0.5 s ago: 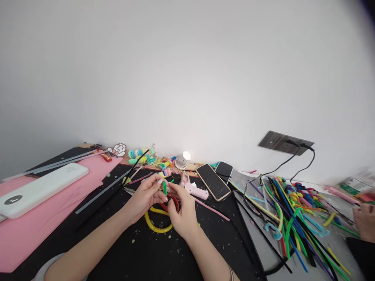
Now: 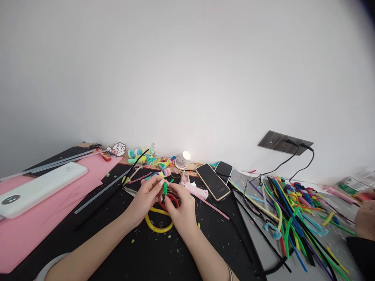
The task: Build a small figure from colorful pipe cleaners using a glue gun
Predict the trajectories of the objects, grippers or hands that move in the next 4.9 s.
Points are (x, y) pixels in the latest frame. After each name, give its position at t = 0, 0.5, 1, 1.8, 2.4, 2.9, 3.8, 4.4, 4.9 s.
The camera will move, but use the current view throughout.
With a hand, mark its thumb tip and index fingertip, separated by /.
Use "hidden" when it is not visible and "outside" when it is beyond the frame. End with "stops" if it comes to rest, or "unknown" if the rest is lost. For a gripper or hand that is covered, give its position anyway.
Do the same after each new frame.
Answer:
right hand: (168, 197)/(166, 185) (170, 196)/(167, 185) (169, 196)/(166, 187) (169, 197)/(167, 181) (170, 197)/(169, 181) (170, 197)/(170, 181) (172, 200)/(172, 207) stops

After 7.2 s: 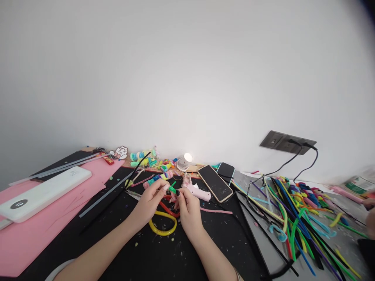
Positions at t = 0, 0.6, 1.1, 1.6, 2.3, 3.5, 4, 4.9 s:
right hand: (179, 192)/(174, 201) (181, 190)/(178, 201) (183, 189)/(179, 198) (185, 189)/(181, 197) (180, 191)/(181, 188) (174, 199)/(168, 203) (174, 199)/(169, 202) (171, 198)/(167, 201)

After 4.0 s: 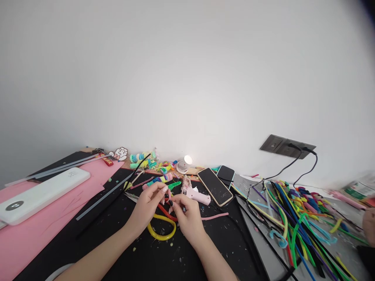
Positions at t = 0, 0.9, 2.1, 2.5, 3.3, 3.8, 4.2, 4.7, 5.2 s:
pipe cleaner figure with green tips and long pink stem: (169, 188) (167, 189) (174, 201) (175, 203) (177, 203) (176, 205) (178, 206) (177, 205) (178, 209)
left hand: (167, 187)/(167, 194) (166, 186)/(165, 197) (172, 200)/(169, 211) (173, 201)/(171, 213) (174, 201)/(175, 208) (170, 202)/(171, 212) (171, 204)/(174, 214) (172, 203)/(172, 212) (173, 206)/(172, 219)
right hand: (174, 202)/(168, 205) (171, 201)/(167, 204) (180, 196)/(181, 201) (180, 195)/(182, 199) (180, 194)/(182, 198) (178, 197)/(181, 200) (176, 199)/(181, 202) (179, 196)/(183, 200) (179, 203)/(183, 206)

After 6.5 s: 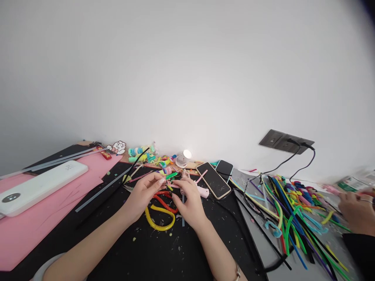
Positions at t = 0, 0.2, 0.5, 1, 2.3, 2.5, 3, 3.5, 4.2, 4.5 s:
pipe cleaner figure with green tips and long pink stem: (168, 179) (168, 179) (168, 180) (164, 175) (168, 191) (171, 193) (174, 196) (176, 195) (175, 196) (175, 192)
left hand: (165, 179)/(165, 185) (166, 179)/(166, 186) (166, 180)/(167, 187) (160, 177)/(161, 183) (171, 188)/(167, 194) (172, 191)/(168, 198) (172, 196)/(169, 204) (175, 193)/(172, 201) (170, 194)/(171, 200) (171, 190)/(170, 197)
right hand: (177, 193)/(173, 185) (177, 190)/(173, 196) (176, 190)/(177, 200) (176, 192)/(173, 195) (172, 197)/(171, 191) (174, 193)/(174, 194) (175, 191)/(179, 193) stops

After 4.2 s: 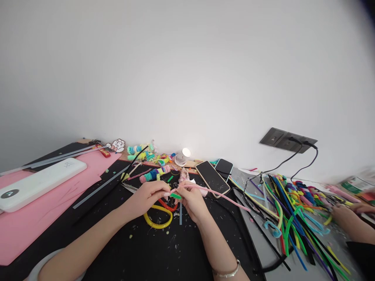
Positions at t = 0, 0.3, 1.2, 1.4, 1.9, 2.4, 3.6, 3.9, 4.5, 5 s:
pipe cleaner figure with green tips and long pink stem: (173, 194) (172, 190) (168, 181) (168, 181) (165, 183) (172, 193) (168, 182) (165, 178) (168, 186) (174, 196)
left hand: (168, 192)/(168, 198) (168, 188)/(167, 195) (166, 180)/(163, 189) (166, 180)/(164, 188) (164, 181)/(162, 189) (168, 192)/(166, 199) (165, 179)/(163, 187) (163, 177)/(161, 183) (163, 184)/(164, 191) (168, 194)/(170, 201)
right hand: (175, 186)/(179, 191) (175, 185)/(179, 192) (169, 188)/(168, 200) (168, 191)/(169, 199) (170, 195)/(171, 199) (178, 186)/(180, 189) (176, 185)/(177, 187) (172, 188)/(172, 194) (178, 187)/(176, 195) (178, 185)/(180, 191)

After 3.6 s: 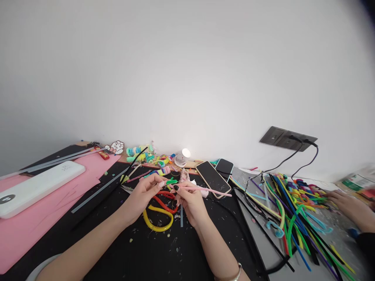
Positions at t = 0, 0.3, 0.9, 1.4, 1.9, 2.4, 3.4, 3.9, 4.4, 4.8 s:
pipe cleaner figure with green tips and long pink stem: (168, 183) (165, 180) (168, 187) (175, 197) (177, 197) (174, 197) (173, 197) stops
left hand: (165, 181)/(163, 188) (163, 178)/(161, 185) (163, 186)/(164, 193) (168, 196)/(171, 203) (171, 195)/(168, 202) (171, 194)/(169, 204) (171, 195)/(169, 201) (172, 195)/(169, 202) (171, 193)/(170, 196) (172, 194)/(170, 197)
right hand: (176, 187)/(177, 189) (172, 190)/(172, 195) (178, 188)/(176, 197) (178, 186)/(180, 192) (177, 185)/(179, 190) (174, 186)/(179, 194) stops

